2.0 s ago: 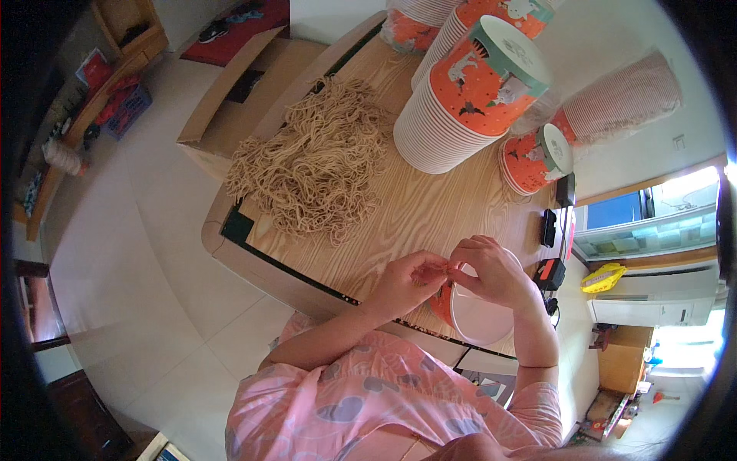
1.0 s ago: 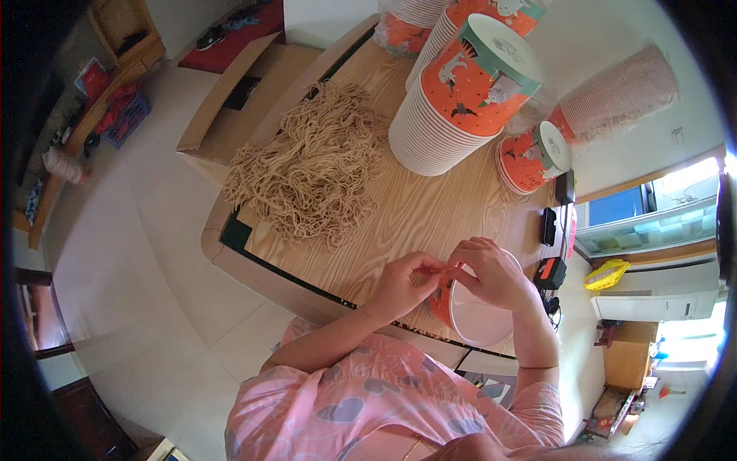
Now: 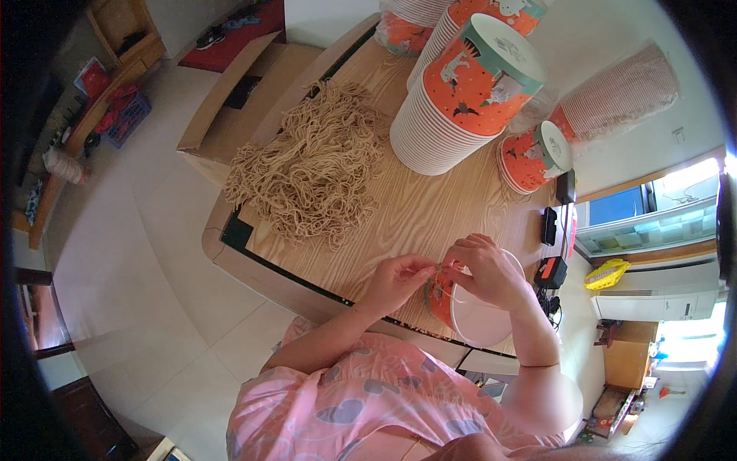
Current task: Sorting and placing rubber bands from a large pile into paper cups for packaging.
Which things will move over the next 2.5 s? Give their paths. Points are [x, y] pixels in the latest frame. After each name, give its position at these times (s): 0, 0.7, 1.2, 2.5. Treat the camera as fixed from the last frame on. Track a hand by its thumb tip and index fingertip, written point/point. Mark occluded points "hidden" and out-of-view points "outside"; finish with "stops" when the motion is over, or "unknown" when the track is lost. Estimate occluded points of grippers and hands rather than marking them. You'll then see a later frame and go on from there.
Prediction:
short tan twine string: [441, 273] [440, 274] [437, 274] [456, 260]
left hand: [430, 271]/[433, 266] [433, 276]/[435, 269] [430, 268]/[430, 266] [458, 271]/[457, 269]
right hand: [448, 274]/[451, 265] [446, 275]/[448, 267] [446, 273]/[446, 267] [456, 248]/[460, 245]

